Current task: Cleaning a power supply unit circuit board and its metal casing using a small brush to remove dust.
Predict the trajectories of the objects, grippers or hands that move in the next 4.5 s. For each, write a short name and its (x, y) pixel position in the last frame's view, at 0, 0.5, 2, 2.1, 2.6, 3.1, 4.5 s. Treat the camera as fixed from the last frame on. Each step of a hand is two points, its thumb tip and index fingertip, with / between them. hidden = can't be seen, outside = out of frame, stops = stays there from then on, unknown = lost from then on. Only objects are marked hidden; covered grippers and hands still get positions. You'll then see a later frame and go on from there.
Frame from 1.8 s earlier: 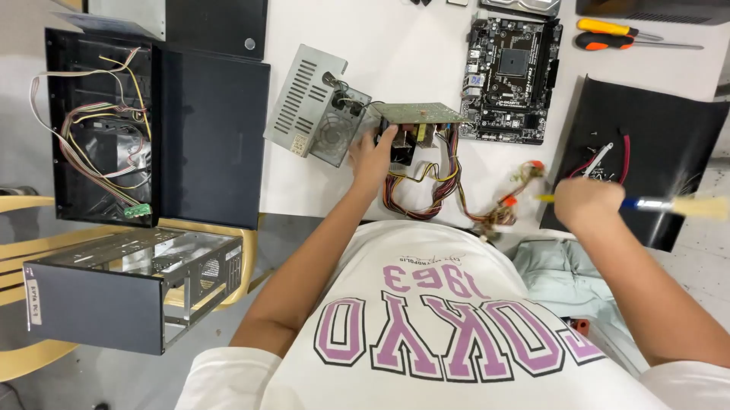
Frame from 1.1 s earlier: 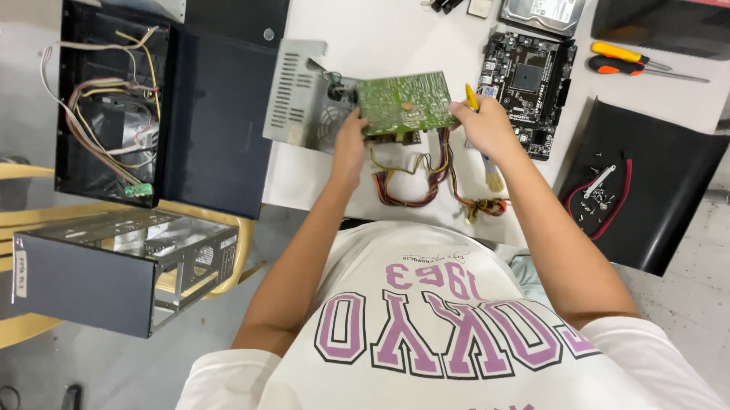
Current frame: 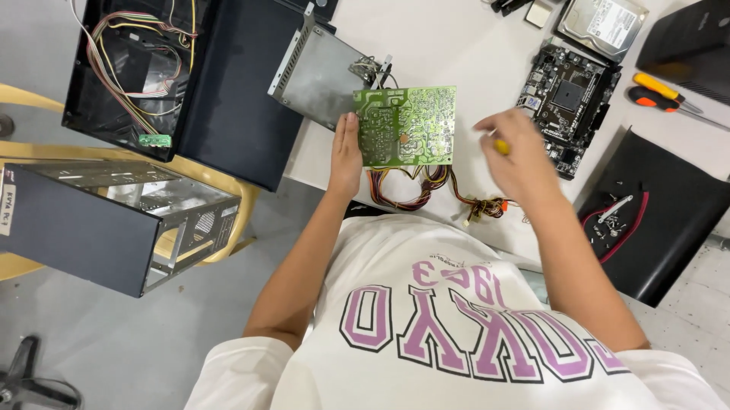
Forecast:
blue and yellow paintbrush: (502, 146) (417, 109) (447, 129) (419, 162) (446, 180) (493, 161) (472, 160)
left hand: (351, 116)/(342, 115) (356, 97)/(349, 105) (347, 114)/(351, 112) (348, 114)/(352, 112) (348, 119)/(347, 112) (360, 114)/(356, 111) (349, 109)/(349, 110)
right hand: (486, 138)/(477, 128) (411, 115)/(402, 105) (441, 137)/(437, 121) (418, 183)/(417, 170) (443, 188)/(437, 180) (514, 155)/(488, 158) (472, 161)/(462, 162)

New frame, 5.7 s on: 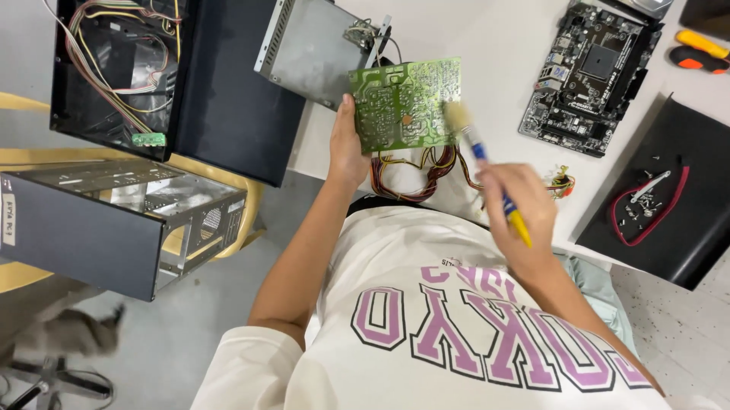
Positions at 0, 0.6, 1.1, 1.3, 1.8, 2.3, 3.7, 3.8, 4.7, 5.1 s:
green power supply circuit board with wires: (406, 105) (402, 106) (402, 107) (402, 107) (402, 106) (402, 103) (393, 109) (395, 99) (394, 105) (393, 111)
blue and yellow paintbrush: (486, 170) (466, 162) (448, 160) (488, 108) (444, 136) (418, 147) (390, 98) (394, 132) (403, 130) (416, 86)
left hand: (347, 79)/(347, 88) (341, 73)/(341, 87) (336, 87)/(342, 94) (340, 88)/(349, 89) (342, 84)/(344, 91) (343, 83)/(346, 90) (301, 98)/(348, 109) (301, 99)/(347, 114) (304, 99)/(346, 115) (311, 96)/(348, 114)
right hand: (483, 177)/(476, 174) (465, 170)/(455, 159) (437, 160)/(433, 162) (484, 103)/(475, 103) (437, 138)/(430, 138) (411, 154)/(404, 149) (382, 102)/(374, 99) (384, 134)/(376, 138) (395, 135)/(386, 141) (408, 91)/(401, 83)

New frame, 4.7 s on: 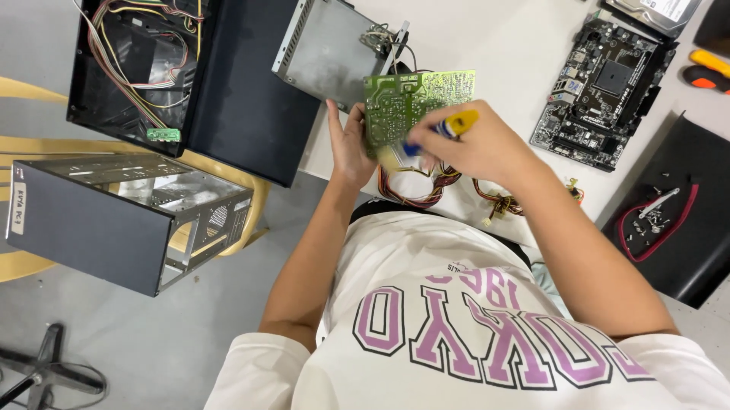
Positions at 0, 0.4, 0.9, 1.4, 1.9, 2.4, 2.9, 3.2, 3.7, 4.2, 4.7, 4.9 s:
blue and yellow paintbrush: (428, 136) (444, 92) (465, 104) (475, 169) (464, 120) (447, 154) (419, 177) (399, 156) (420, 127) (460, 89) (476, 110) (462, 150)
left hand: (326, 101)/(367, 119) (334, 98)/(369, 118) (363, 98)/(372, 94) (406, 118)/(386, 102) (412, 140)/(372, 100) (363, 97)/(361, 96) (360, 106)/(369, 100) (357, 109)/(366, 110) (359, 106)/(370, 99) (363, 103)/(378, 95) (403, 118)/(384, 114) (401, 117)/(380, 116)
right hand: (419, 140)/(409, 146) (436, 97)/(429, 88) (453, 100)/(443, 103) (463, 164)/(457, 170) (455, 117)/(446, 114) (438, 149)/(432, 153) (407, 183)/(397, 180) (394, 174)/(392, 168) (438, 147)/(410, 131) (448, 97)/(441, 81) (467, 120)/(463, 108) (454, 158)/(452, 147)

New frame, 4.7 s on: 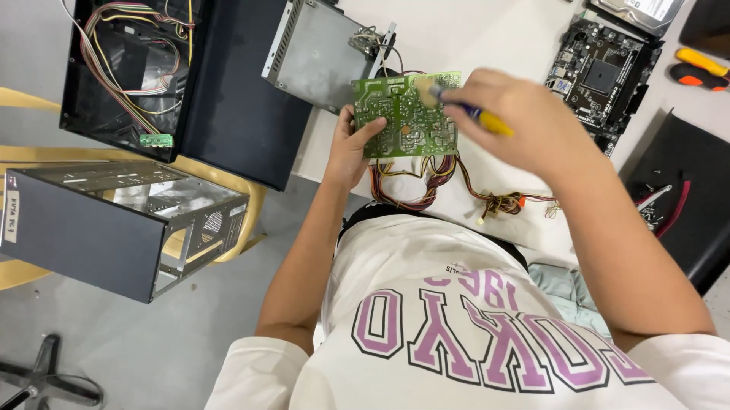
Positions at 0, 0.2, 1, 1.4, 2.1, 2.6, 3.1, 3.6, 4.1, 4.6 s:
green power supply circuit board with wires: (406, 116) (406, 115) (407, 113) (406, 114) (421, 119) (419, 118) (422, 116) (419, 101) (420, 94) (417, 65)
blue and yellow paintbrush: (461, 107) (450, 147) (483, 142) (484, 126) (515, 230) (578, 214) (499, 169) (492, 148) (480, 148) (498, 128)
left hand: (392, 118)/(374, 115) (389, 117)/(369, 117) (352, 95)/(367, 92) (351, 98)/(366, 91) (378, 90)/(363, 91) (371, 110)/(362, 103) (381, 118)/(367, 115) (342, 106)/(373, 109) (360, 109)/(383, 92) (400, 118)/(369, 72)
right hand: (452, 117)/(448, 106) (442, 156)/(440, 145) (477, 152)/(478, 148) (478, 138)/(470, 123) (504, 225)/(503, 229) (557, 198)/(542, 206) (481, 167)/(477, 146) (479, 106)/(481, 118) (470, 103)/(473, 116) (486, 70)/(492, 84)

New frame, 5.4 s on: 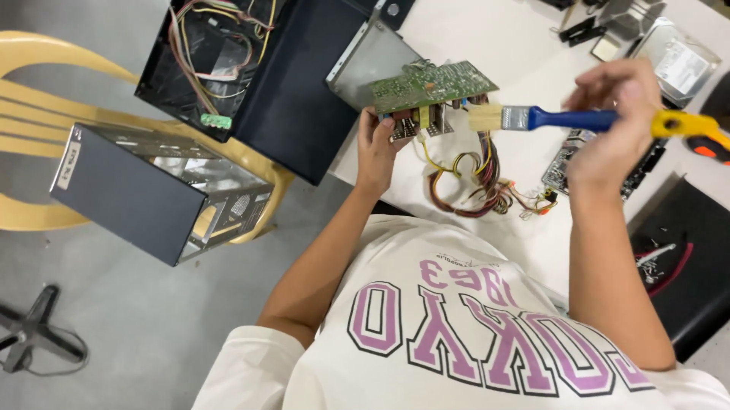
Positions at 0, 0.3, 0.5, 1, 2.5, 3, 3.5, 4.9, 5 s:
green power supply circuit board with wires: (431, 96) (426, 100) (416, 103) (420, 111) (420, 124) (418, 130) (418, 139) stops
blue and yellow paintbrush: (582, 120) (440, 168) (489, 167) (458, 210) (456, 201) (466, 194) (474, 203) (465, 203) (472, 212)
left hand: (391, 118)/(386, 122) (377, 126)/(382, 128) (376, 128)/(377, 132) (384, 133)/(382, 137) (392, 138)/(381, 143) (399, 142)/(386, 147) (400, 151)/(385, 155) (389, 151)/(379, 157) (392, 152)/(382, 160)
right hand: (636, 85)/(590, 85) (441, 183)/(434, 157) (482, 174)/(476, 160) (454, 203)/(446, 203) (454, 194)/(447, 203) (470, 185)/(452, 187) (474, 189)/(454, 196) (465, 197)/(455, 204) (469, 200)/(456, 208)

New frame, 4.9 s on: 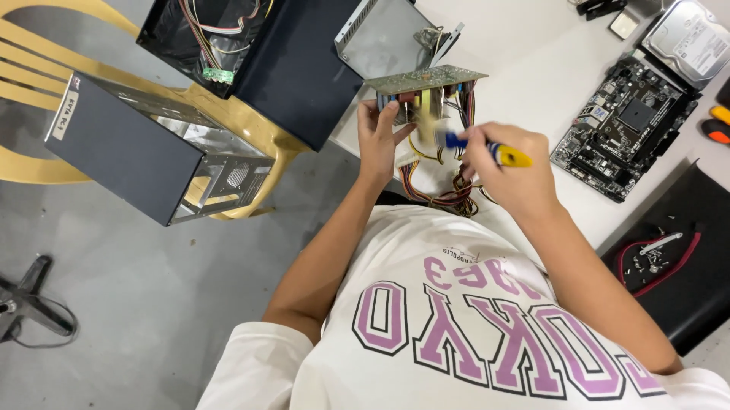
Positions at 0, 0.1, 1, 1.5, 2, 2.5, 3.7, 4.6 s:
green power supply circuit board with wires: (424, 89) (426, 90) (426, 94) (430, 95) (429, 98) (426, 101) (414, 104) (425, 102)
blue and yellow paintbrush: (471, 143) (479, 151) (484, 133) (503, 128) (502, 150) (501, 157) (480, 142) (495, 132)
left hand: (394, 101)/(383, 111) (397, 102)/(386, 113) (392, 109)/(385, 118) (397, 106)/(390, 115) (391, 109)/(388, 118) (386, 113)/(382, 120) (376, 112)/(380, 119) (389, 115)/(384, 122)
right hand: (472, 135)/(460, 145) (476, 138)/(462, 147) (478, 127)/(472, 126) (493, 112)/(482, 124) (482, 142)/(479, 143) (477, 152)/(478, 145) (469, 133)/(465, 131) (476, 122)/(470, 124)

